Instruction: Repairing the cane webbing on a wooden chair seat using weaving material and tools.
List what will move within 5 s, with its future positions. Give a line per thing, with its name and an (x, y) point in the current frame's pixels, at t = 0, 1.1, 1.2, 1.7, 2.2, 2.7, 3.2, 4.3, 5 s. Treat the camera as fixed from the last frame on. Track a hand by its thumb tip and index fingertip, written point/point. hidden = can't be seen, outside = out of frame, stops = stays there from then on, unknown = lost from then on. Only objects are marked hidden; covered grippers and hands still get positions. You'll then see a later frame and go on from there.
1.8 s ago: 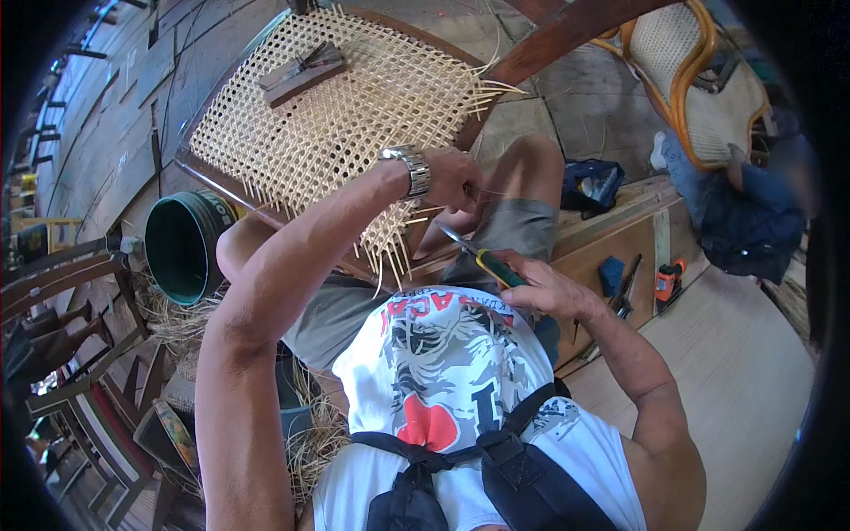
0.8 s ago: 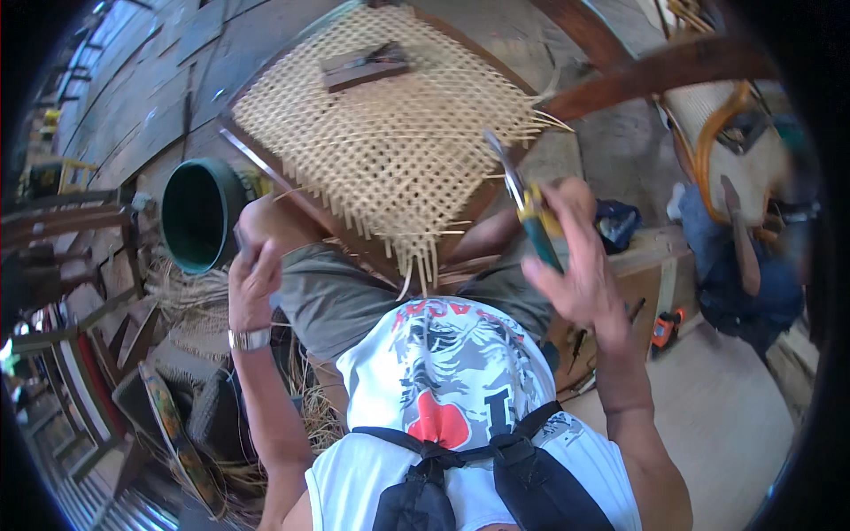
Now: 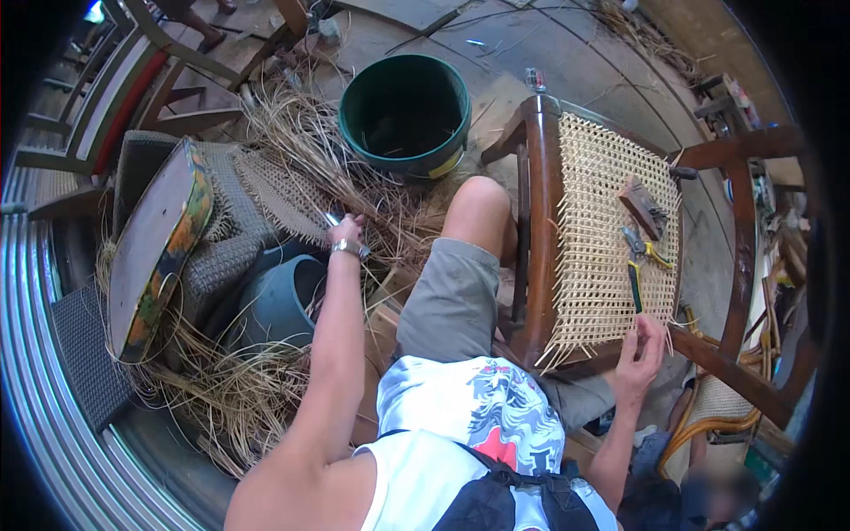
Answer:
small steel knife: (332, 220) (355, 227) (420, 260) (389, 198) (380, 109) (476, 212) (555, 321) (481, 196) (465, 146)
long cane strand: (359, 210) (372, 214) (405, 237) (500, 280) (545, 284) (552, 234) (555, 255) (545, 272) (576, 271)
left hand: (350, 215)/(354, 218) (390, 217)/(393, 219) (454, 254)/(456, 259) (421, 191)/(423, 193) (409, 99)/(409, 101) outside (571, 331)/(568, 333) (514, 204)/(507, 210) (494, 145)/(490, 149)
right hand: (630, 330)/(644, 313) (542, 315)/(563, 283) (519, 319)/(547, 274) (592, 377)/(589, 378) (620, 440)/(620, 441) (599, 391)/(594, 390) (577, 364)/(565, 370) (597, 375)/(594, 375) (657, 450)/(654, 451)

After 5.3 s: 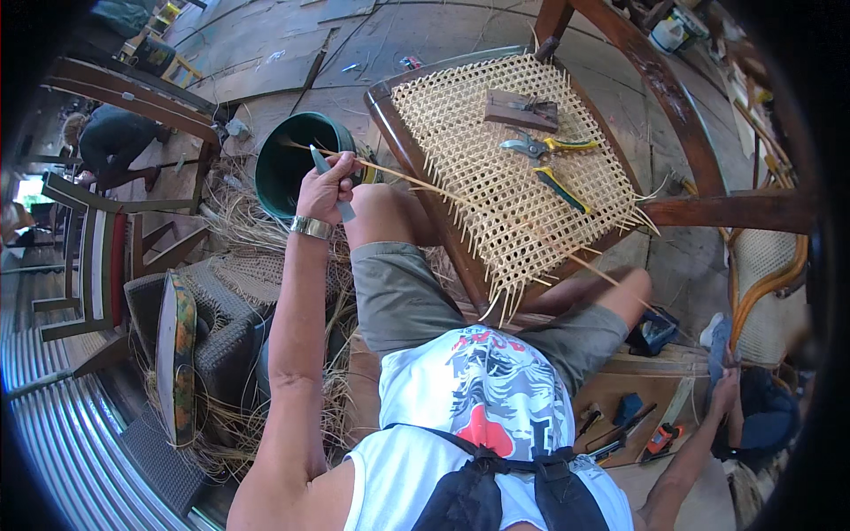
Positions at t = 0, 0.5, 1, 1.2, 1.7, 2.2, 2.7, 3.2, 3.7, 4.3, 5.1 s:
small steel knife: (325, 170) (450, 231) (427, 252) (480, 254) (381, 216) (480, 281) (553, 216) (538, 221) (554, 223) (579, 194) (375, 222)
long cane strand: (498, 219) (532, 282) (559, 282) (556, 274) (489, 203) (464, 268) (461, 191) (458, 184) (455, 186) (428, 180) (430, 185)
left hand: (347, 153)/(351, 158) (480, 237)/(481, 244) (457, 250)/(456, 254) (505, 261)/(504, 262) (397, 202)/(407, 206) (447, 240)/(466, 234) (448, 190)/(442, 183) (444, 178)/(439, 178) (439, 180)/(433, 181) (409, 171)/(404, 161) (393, 198)/(397, 199)
right hand: (727, 370)/(728, 367) (598, 299)/(619, 269) (565, 296)/(561, 300) (561, 290)/(558, 297) (552, 223)/(554, 234) (492, 281)/(496, 279) (570, 220)/(577, 219) (550, 221)/(548, 218) (566, 224)/(565, 222) (591, 206)/(587, 204) (551, 189)/(584, 127)

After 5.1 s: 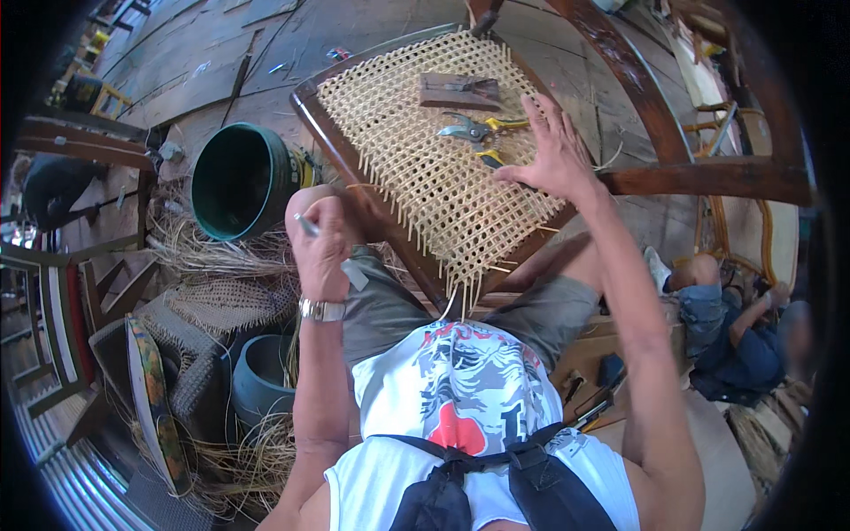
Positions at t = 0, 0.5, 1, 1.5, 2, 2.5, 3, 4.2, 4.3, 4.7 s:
yellow and green pruning shears: (485, 134) (495, 144) (456, 204) (429, 186) (435, 194) (434, 202) (453, 206) (435, 204) (440, 201) (431, 204)
small steel knife: (316, 232) (356, 243) (399, 255) (395, 251) (381, 227) (367, 203) (353, 179) hidden hidden (355, 170)
left hand: (331, 204)/(335, 204) (358, 179)/(355, 188) (396, 254)/(407, 234) (394, 246)/(401, 233) (417, 238)/(413, 230) (371, 201)/(368, 198) (359, 175)/(351, 177) (361, 171)/(355, 170) stops
right hand: (497, 169)/(526, 100) (521, 181)/(515, 121) (483, 182)/(473, 217) (435, 155)/(452, 195) (440, 167)/(460, 198) (463, 190)/(448, 219) (490, 217)/(452, 235) (469, 204)/(430, 225) (476, 201)/(435, 222) (470, 194)/(430, 218)

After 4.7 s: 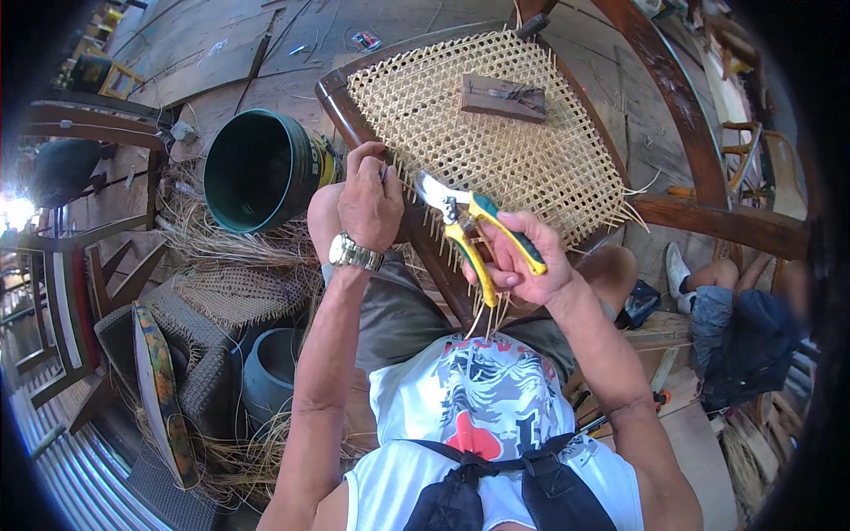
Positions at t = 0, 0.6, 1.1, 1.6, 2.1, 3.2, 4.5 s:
yellow and green pruning shears: (465, 216) (444, 219) (449, 223) (446, 229) (527, 164) (520, 161) (520, 161)
small steel knife: (384, 171) (386, 172) hidden hidden hidden (400, 178) hidden
left hand: (391, 169)/(382, 168) (395, 165)/(385, 169) (392, 164)/(384, 169) (394, 163)/(386, 167) (316, 168)/(299, 155) (407, 181)/(402, 180) (407, 174)/(402, 165)
right hand: (505, 211)/(463, 230) (474, 226)/(445, 244) (476, 223)/(446, 241) (459, 235)/(450, 248) (532, 200)/(549, 141) (427, 195)/(429, 182) (434, 188)/(437, 179)

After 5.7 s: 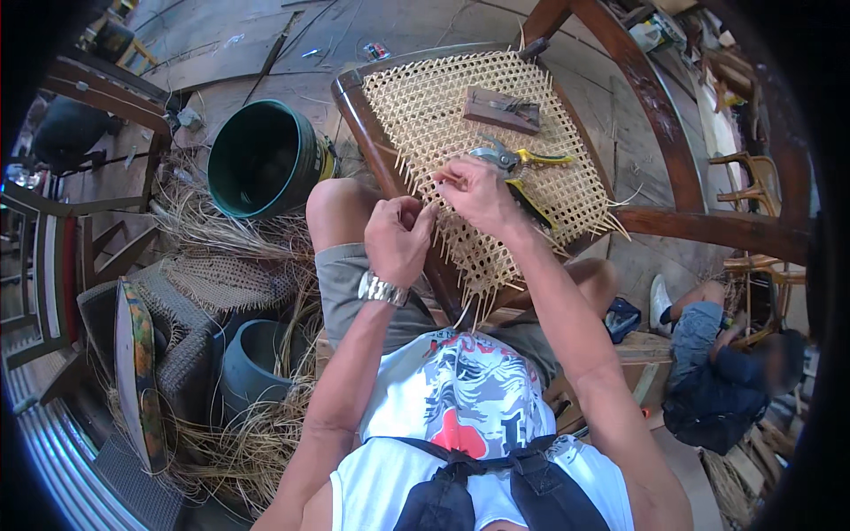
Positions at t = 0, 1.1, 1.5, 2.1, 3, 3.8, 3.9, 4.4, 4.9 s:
small steel knife: hidden hidden hidden hidden hidden hidden hidden (338, 197) (304, 213)
long cane strand: (433, 199) (394, 200) (405, 206) (411, 162) hidden (496, 246) (492, 243) (503, 231) (527, 213)
left hand: (425, 207)/(411, 208) (412, 204)/(388, 205) (412, 206)/(394, 207) (418, 196)/(380, 190) (405, 185)/(391, 191) (494, 243)/(494, 243) (486, 238)/(489, 238) (368, 171)/(371, 175) (311, 166)/(317, 168)
right hand: (442, 184)/(439, 175) (426, 194)/(427, 191) (441, 196)/(421, 192) (430, 181)/(432, 175) (458, 147)/(461, 147) (503, 251)/(492, 255) (495, 247)/(485, 253) (600, 280)/(597, 285) (657, 268)/(657, 273)

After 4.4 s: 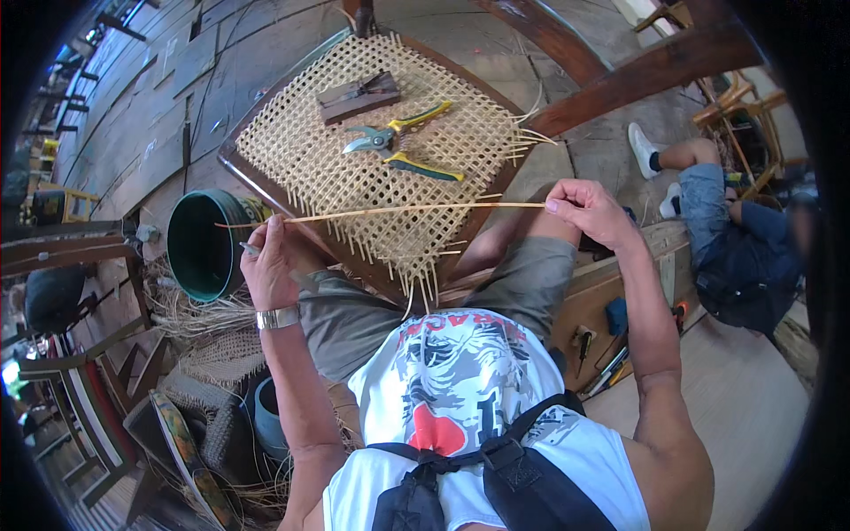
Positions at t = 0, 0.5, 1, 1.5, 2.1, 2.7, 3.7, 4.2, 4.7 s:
small steel knife: (259, 254) (244, 279) hidden hidden (279, 281) (274, 289) (190, 38) hidden hidden
long cane strand: (412, 208) (431, 177) (450, 208) (438, 244) (433, 247) (432, 257) (388, 81) (364, 126) (353, 117)
wooden block tool with blades: (359, 98) (359, 98) (359, 98) (359, 98) (359, 98) (359, 98) (359, 98) (343, 80) (342, 208)
left hand: (271, 220)/(278, 221) (230, 239)/(236, 237) (427, 215)/(428, 216) (351, 273)/(347, 283) (316, 283)/(310, 299) (311, 294)/(308, 309) (216, 46)/(193, 34) (333, 105)/(304, 76) (319, 237)/(298, 209)
right hand: (547, 204)/(548, 210) (617, 158)/(620, 164) (533, 246)/(519, 218) (524, 222)/(526, 224) (550, 216)/(554, 222) (560, 226)/(564, 232) (480, 147)/(477, 157) (433, 179)/(433, 179) (418, 143)/(421, 142)

